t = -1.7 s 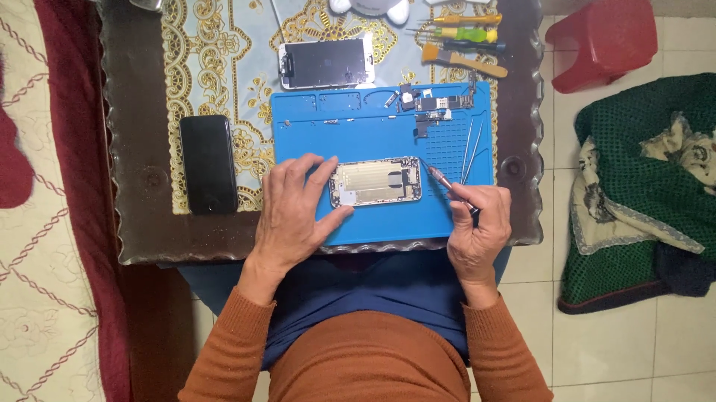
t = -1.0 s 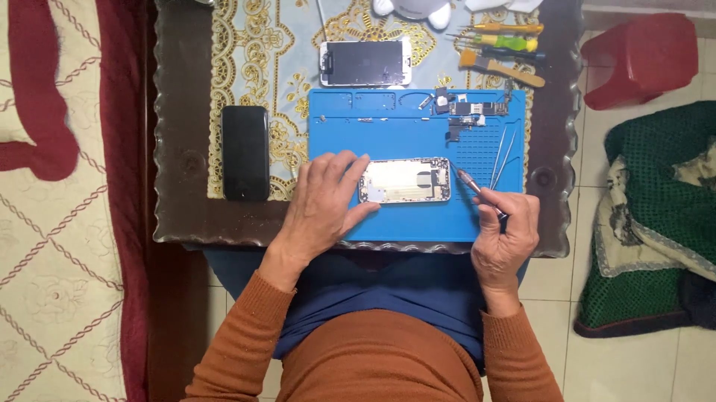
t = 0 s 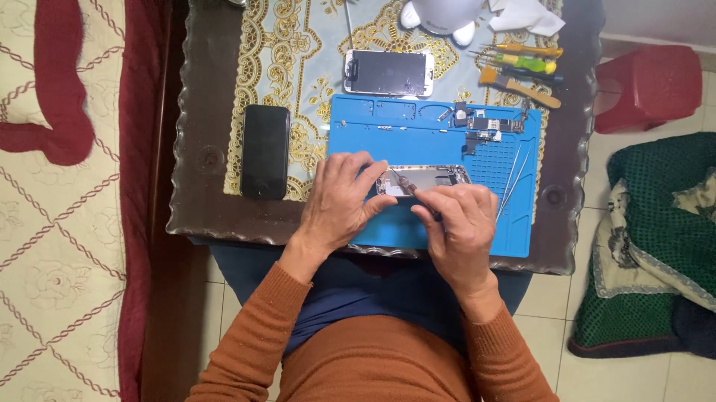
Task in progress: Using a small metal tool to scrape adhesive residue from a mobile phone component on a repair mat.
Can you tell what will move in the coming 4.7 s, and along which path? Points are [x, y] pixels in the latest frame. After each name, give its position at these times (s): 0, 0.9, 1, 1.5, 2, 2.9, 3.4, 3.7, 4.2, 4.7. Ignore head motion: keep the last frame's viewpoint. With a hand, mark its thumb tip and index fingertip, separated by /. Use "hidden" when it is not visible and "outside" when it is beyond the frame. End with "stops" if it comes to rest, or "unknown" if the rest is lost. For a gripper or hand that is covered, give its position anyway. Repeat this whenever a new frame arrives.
right hand: [413, 205]/[417, 190] [401, 204]/[409, 190] [404, 201]/[409, 191] [404, 204]/[411, 191] [410, 200]/[406, 191] [419, 198]/[414, 181] [416, 195]/[417, 176] [420, 196]/[418, 175] stops

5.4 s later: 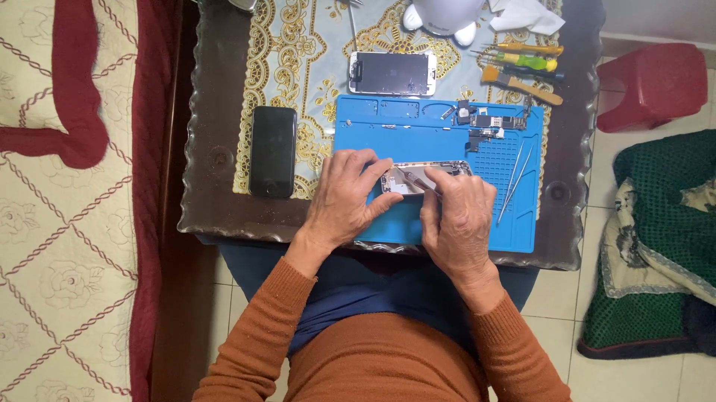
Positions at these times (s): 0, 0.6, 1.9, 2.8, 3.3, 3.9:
copper-colored precision screwdriver: [422, 184] [421, 184] [415, 186] [417, 186] [421, 186] [433, 161]
right hand: [430, 191]/[426, 169] [431, 189]/[425, 169] [420, 193]/[418, 171] [424, 198]/[420, 172] [429, 197]/[424, 172] [449, 174]/[440, 159]

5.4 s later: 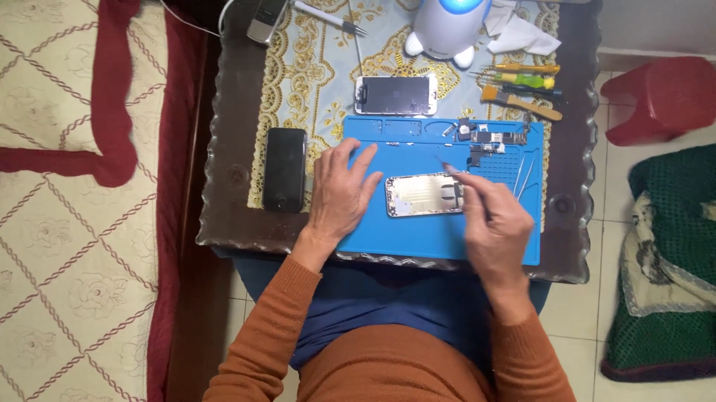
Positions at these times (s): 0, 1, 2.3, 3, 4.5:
copper-colored precision screwdriver: [459, 178] [493, 197] stops
thin metal tweezers: [522, 179] [524, 185] [485, 228] [435, 181] [412, 142]
left hand: [380, 173]/[374, 150] [382, 175]/[377, 159] [382, 178]/[377, 167] stops
right hand: [468, 187]/[457, 175] [510, 212]/[521, 207] [464, 224]/[466, 217] [426, 179]/[427, 175] [410, 139]/[409, 139]

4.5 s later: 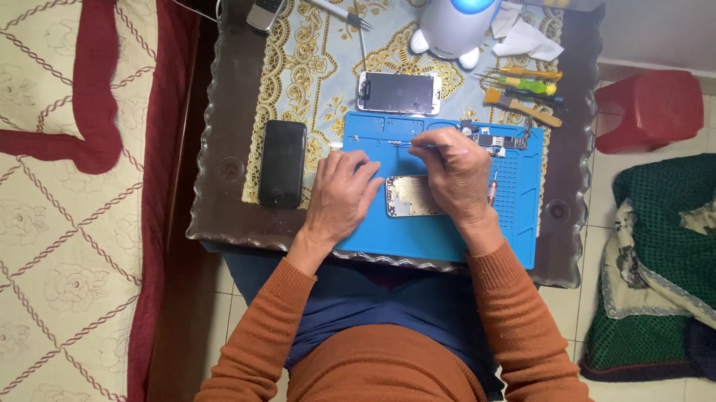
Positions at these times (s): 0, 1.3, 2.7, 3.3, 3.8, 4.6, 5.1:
thin metal tweezers: [418, 145] [523, 207] [522, 192] stops
left hand: [383, 178]/[377, 167] [385, 182]/[382, 168] [394, 184]/[387, 168] [397, 182]/[388, 168] stops
right hand: [414, 141]/[413, 142] [521, 212]/[514, 195] [524, 211]/[510, 200] [533, 213]/[519, 200] [536, 212]/[521, 200] [534, 213]/[518, 203] [529, 214]/[514, 204]

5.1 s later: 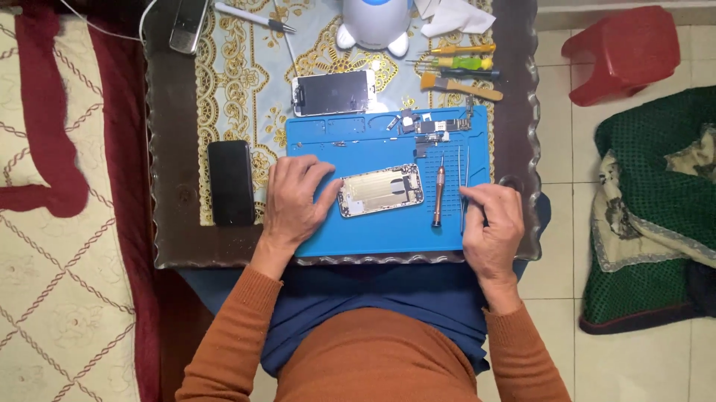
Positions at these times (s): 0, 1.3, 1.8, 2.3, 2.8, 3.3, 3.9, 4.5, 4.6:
copper-colored precision screwdriver: [440, 192] [440, 192] [440, 192] [440, 192] [440, 192] [437, 188] [452, 208] [435, 203] [433, 202]
left hand: [341, 181]/[332, 169] [372, 200]/[368, 176] [362, 214]/[353, 195] [358, 214]/[351, 193] stops
right hand: [477, 196]/[460, 190] [461, 199]/[458, 189] [467, 201]/[456, 195] [465, 204]/[453, 199] [459, 208]/[448, 200] [425, 222]/[426, 201] [456, 208]/[451, 200] [441, 210]/[438, 202] [438, 212]/[435, 203]

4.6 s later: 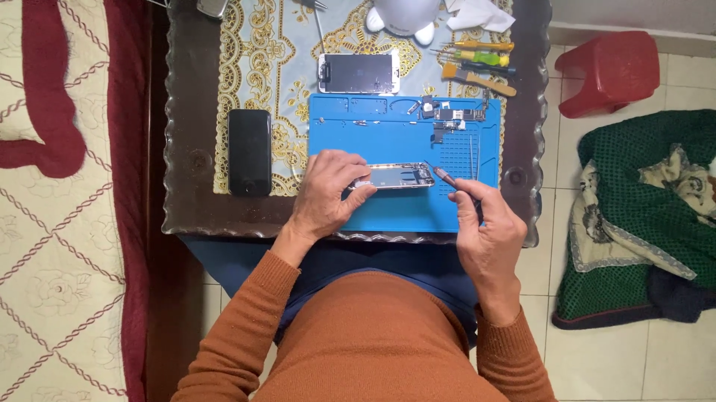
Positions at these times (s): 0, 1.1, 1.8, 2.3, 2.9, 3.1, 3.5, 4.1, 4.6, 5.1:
copper-colored precision screwdriver: [453, 182] [416, 185] [411, 185] [407, 183] [408, 182] [409, 182] [411, 182] [414, 183] stops
right hand: [460, 191]/[457, 182] [421, 192]/[417, 183] [409, 191]/[410, 185] [413, 195]/[408, 190] [411, 188]/[411, 179] [413, 188]/[412, 179] [418, 188]/[415, 179] [419, 189]/[416, 173] [419, 189]/[419, 171] [425, 187]/[423, 167]

